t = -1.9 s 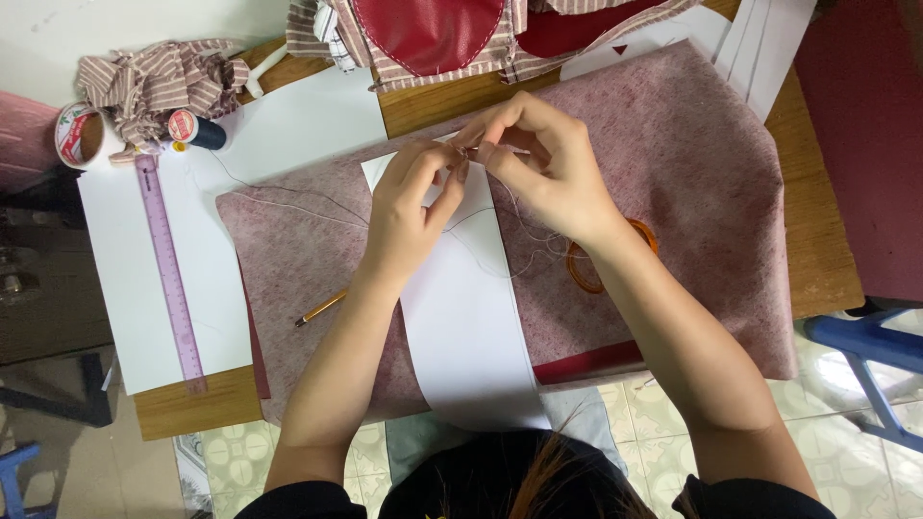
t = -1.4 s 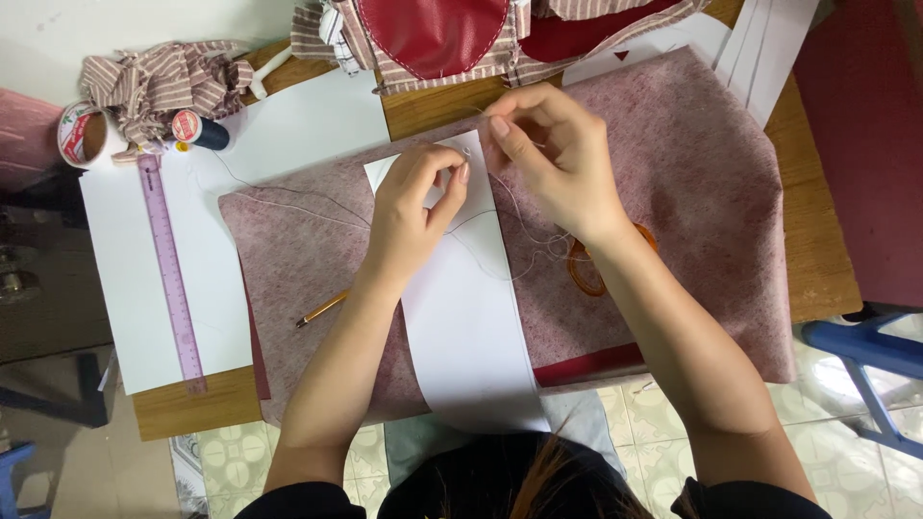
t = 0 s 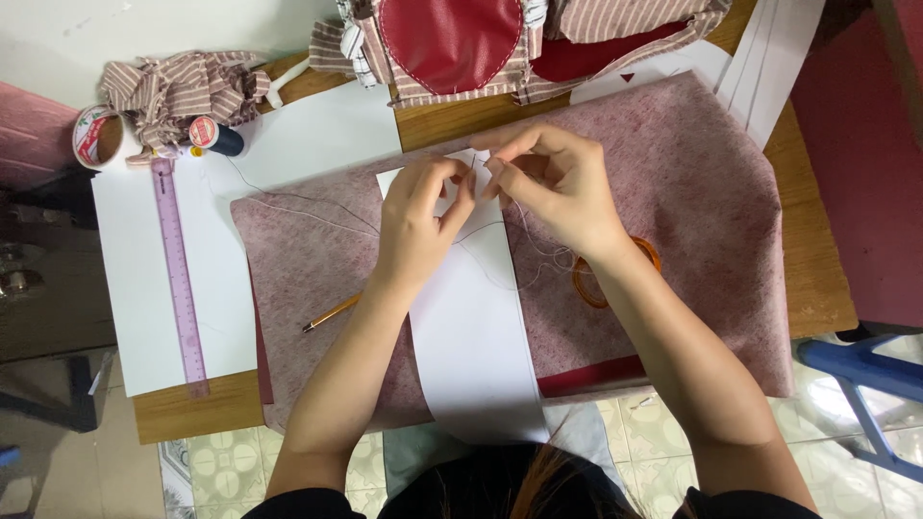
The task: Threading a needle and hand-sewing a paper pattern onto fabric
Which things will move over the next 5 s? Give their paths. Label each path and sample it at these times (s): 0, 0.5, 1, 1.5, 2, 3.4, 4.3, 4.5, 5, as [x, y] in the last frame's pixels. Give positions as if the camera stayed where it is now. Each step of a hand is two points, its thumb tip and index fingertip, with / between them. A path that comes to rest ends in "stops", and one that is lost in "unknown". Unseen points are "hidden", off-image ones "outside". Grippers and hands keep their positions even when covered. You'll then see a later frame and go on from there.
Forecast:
small sewing needle: [483, 156] [474, 165] [483, 158] [480, 170] [482, 171] [484, 169] [483, 174] [484, 170] [506, 142]
right hand: [492, 172]/[491, 165] [490, 163]/[488, 158] [496, 161]/[497, 153] [491, 176]/[490, 168] [494, 176]/[494, 172] [496, 178]/[495, 174] [494, 178]/[494, 176] [495, 178]/[494, 174] [526, 134]/[521, 128]

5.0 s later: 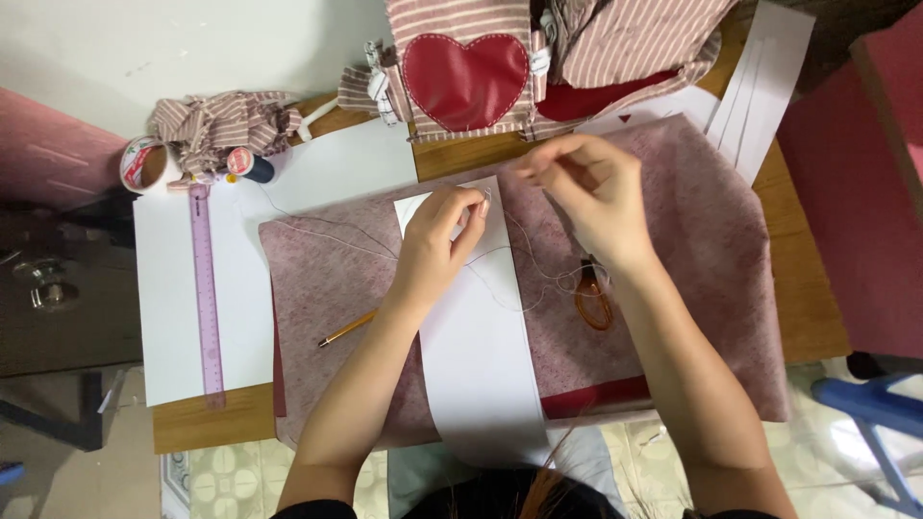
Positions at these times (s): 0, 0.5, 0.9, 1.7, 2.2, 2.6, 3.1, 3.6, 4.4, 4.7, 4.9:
thin pale pink thread: [528, 268] [532, 274] [535, 274] [532, 261] [486, 313] [387, 340] [371, 341] [372, 330] [376, 334] [391, 325] [398, 318]
small sewing needle: [513, 170] [496, 177] [506, 174] [571, 130] [435, 184] [360, 245] [305, 247] [337, 218] [328, 231] [338, 225] [346, 206]
left hand: [486, 205]/[484, 204] [493, 202]/[489, 201] [487, 190]/[487, 189] [524, 192]/[514, 174] [431, 206]/[430, 164] [334, 263]/[333, 242] [277, 256]/[273, 260] [217, 245]/[210, 250] [210, 251]/[245, 239] [276, 232]/[298, 218] [300, 224]/[314, 208]
right hand: [531, 163]/[527, 158] [504, 188]/[505, 169] [517, 192]/[517, 182] [590, 132]/[557, 126] [457, 203]/[456, 243] [374, 267]/[419, 302] [339, 258]/[330, 246] [365, 228]/[352, 213] [349, 237]/[342, 229] [357, 225]/[352, 223] [362, 211]/[361, 214]

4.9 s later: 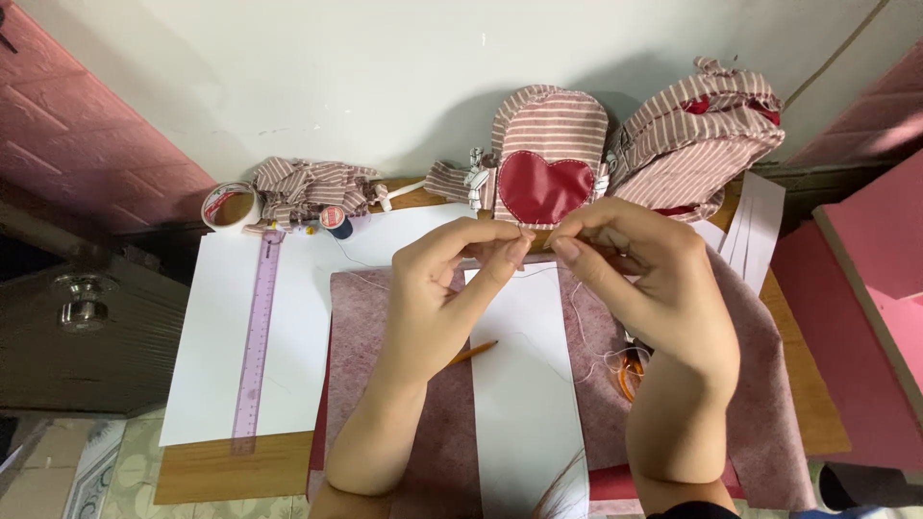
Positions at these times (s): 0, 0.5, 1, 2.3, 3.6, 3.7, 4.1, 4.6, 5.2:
thin pale pink thread: [580, 329] [598, 335] [590, 322] [578, 339] [571, 343] [572, 342] stops
small sewing needle: [547, 242] [553, 257] [622, 215] [634, 215] [617, 235] [617, 233] [602, 231] [576, 237] [571, 231]
left hand: [520, 248]/[525, 240] [543, 264]/[547, 251] [619, 412]/[604, 396] [448, 337]/[448, 331] [562, 272]/[556, 264] [559, 272]/[552, 266] [566, 247]/[565, 246] [557, 238]/[561, 241] [556, 235]/[560, 238]
right hand: [561, 247]/[556, 250] [558, 282]/[542, 211] [635, 221]/[629, 217] [648, 216]/[639, 217] [624, 236]/[623, 240] [623, 238]/[622, 242] [611, 235]/[613, 232] [594, 235]/[596, 237] [586, 235]/[591, 237]

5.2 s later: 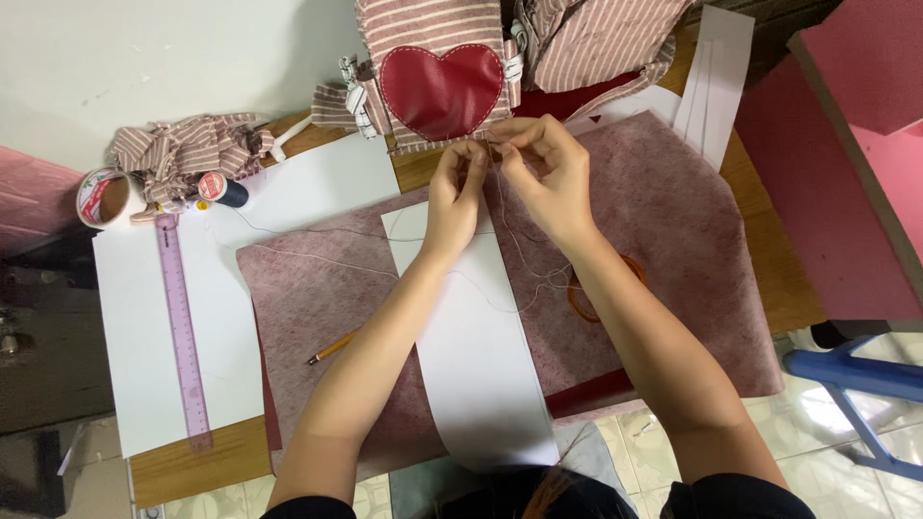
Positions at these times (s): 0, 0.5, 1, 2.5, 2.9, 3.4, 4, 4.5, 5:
small sewing needle: [487, 143] [483, 145] [482, 141] [491, 140] [492, 139] [502, 120] [492, 131] stops
right hand: [507, 144]/[513, 145] [507, 144]/[511, 144] [505, 142]/[509, 143] [505, 149]/[508, 147] [514, 140]/[514, 139] [518, 116]/[511, 118] [501, 135]/[501, 127] [500, 133]/[498, 127] [498, 128]/[494, 123]

